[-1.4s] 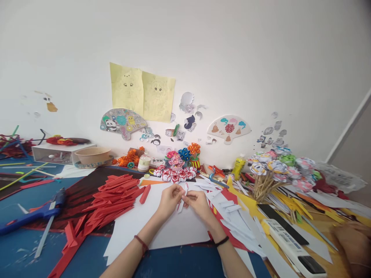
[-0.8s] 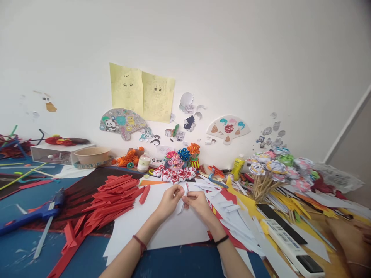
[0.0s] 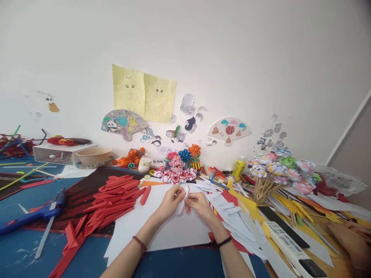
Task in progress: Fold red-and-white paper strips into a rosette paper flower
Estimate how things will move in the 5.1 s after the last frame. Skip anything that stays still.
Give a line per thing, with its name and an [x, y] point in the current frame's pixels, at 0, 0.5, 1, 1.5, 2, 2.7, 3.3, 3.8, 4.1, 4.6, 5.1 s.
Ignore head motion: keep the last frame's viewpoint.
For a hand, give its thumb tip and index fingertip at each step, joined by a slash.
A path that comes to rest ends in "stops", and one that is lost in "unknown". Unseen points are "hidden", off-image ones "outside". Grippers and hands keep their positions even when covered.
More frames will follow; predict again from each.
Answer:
folded red paper strip: [146, 195] [146, 195] [146, 195] [146, 195] [159, 194] [178, 192] [181, 194] [181, 195] [183, 193] [183, 196] [182, 198]
left hand: [187, 191]/[185, 195] [185, 192]/[185, 192] [185, 191]/[184, 192] [178, 189]/[178, 193] [152, 189]/[153, 191] [177, 189]/[178, 190] [182, 192]/[182, 196] [181, 192]/[183, 198] [184, 191]/[185, 197] [183, 192]/[184, 195] [184, 192]/[182, 198]

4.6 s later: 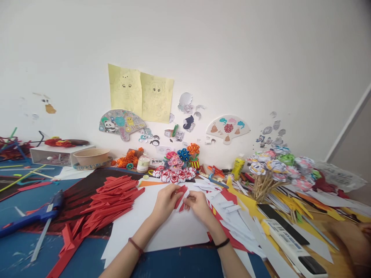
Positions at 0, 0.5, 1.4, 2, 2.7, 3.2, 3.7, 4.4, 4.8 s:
red-and-white folded paper bundle: [185, 201] [184, 203] [185, 202] [184, 200] [184, 199] [187, 195] [188, 193] [183, 197] [188, 191]
left hand: [181, 191]/[182, 194] [182, 192]/[180, 198] [183, 192]/[184, 195] [182, 197]/[183, 201] [185, 195]/[182, 199] [184, 196]/[183, 204] [180, 202]/[183, 196] [177, 197]/[176, 202] [180, 202]/[186, 189]
right hand: [181, 198]/[188, 204] [182, 201]/[188, 207] [182, 197]/[187, 204] [182, 196]/[186, 206] [182, 196]/[183, 202] [186, 192]/[186, 199] [186, 192]/[188, 202] [180, 194]/[183, 206] [185, 190]/[186, 199]

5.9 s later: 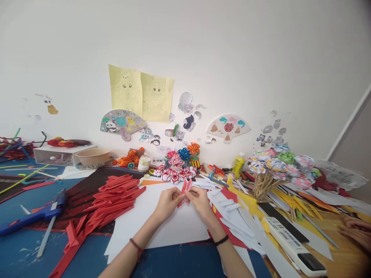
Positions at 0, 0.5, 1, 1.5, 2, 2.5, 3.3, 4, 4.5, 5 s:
red-and-white folded paper bundle: [187, 192] [186, 192] [186, 192] [186, 192] [182, 200] [181, 199] [180, 198] [181, 201] [182, 200] [181, 198]
right hand: [185, 189]/[186, 198] [185, 190]/[183, 199] [186, 189]/[185, 198] [186, 188]/[186, 196] [180, 194]/[183, 204] [180, 195]/[183, 206] [180, 196]/[182, 204] [181, 200]/[186, 207] [184, 200]/[188, 208] [180, 195]/[183, 202]

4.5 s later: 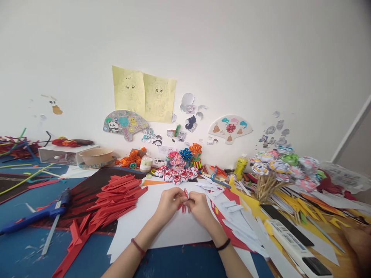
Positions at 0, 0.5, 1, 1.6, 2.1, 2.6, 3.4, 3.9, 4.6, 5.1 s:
red-and-white folded paper bundle: [185, 201] [184, 198] [184, 198] [186, 196] [206, 204] [209, 183] [190, 195] [192, 187] [189, 194] [186, 193]
folded white paper strip: hidden hidden hidden hidden hidden [200, 184] [188, 191] [190, 187] [182, 184] [182, 186]
left hand: [186, 197]/[186, 200] [185, 191]/[184, 194] [185, 190]/[183, 193] [188, 186]/[188, 188] unknown
right hand: [187, 200]/[190, 209] [182, 195]/[185, 202] [182, 197]/[183, 204] [189, 193]/[188, 201] [209, 194]/[202, 202] [211, 179]/[206, 184] [189, 189]/[189, 194] [191, 190]/[191, 194] [188, 188]/[188, 194] [184, 192]/[187, 199]

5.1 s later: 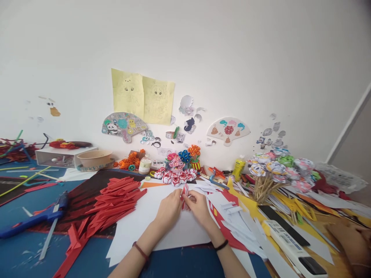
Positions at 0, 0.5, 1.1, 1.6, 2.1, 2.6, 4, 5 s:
left hand: [179, 197]/[183, 196] [177, 194]/[179, 195] [178, 192]/[181, 193] [180, 193]/[183, 194] [181, 193]/[185, 196] [179, 196]/[178, 203] [184, 193]/[185, 200] [187, 194]/[182, 201]

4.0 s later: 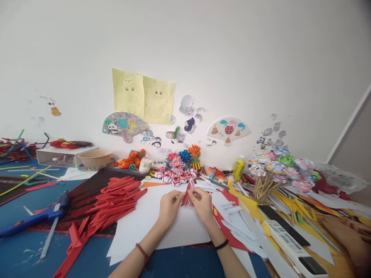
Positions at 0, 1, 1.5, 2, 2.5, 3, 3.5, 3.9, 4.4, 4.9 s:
red-and-white folded paper bundle: [189, 193] [186, 196] [186, 198] [184, 198] [184, 198] [184, 199] [184, 199] [183, 200] [182, 201] [184, 197]
folded red paper strip: hidden hidden hidden hidden hidden [170, 199] [168, 201] [169, 200] [173, 198] [180, 191]
left hand: [184, 193]/[186, 200] [187, 194]/[182, 201] [185, 194]/[183, 200] [147, 190]/[151, 190] [147, 191]/[149, 194] [169, 197]/[167, 194] [169, 200]/[165, 202] [169, 202]/[169, 196] [169, 198]/[171, 200] [176, 197]/[178, 194]
right hand: [189, 190]/[190, 198] [187, 191]/[188, 202] [186, 192]/[189, 203] [184, 193]/[186, 203] [184, 193]/[185, 202] [183, 193]/[186, 202] [182, 195]/[184, 202] [181, 196]/[183, 203] [180, 196]/[182, 205] [184, 192]/[187, 202]

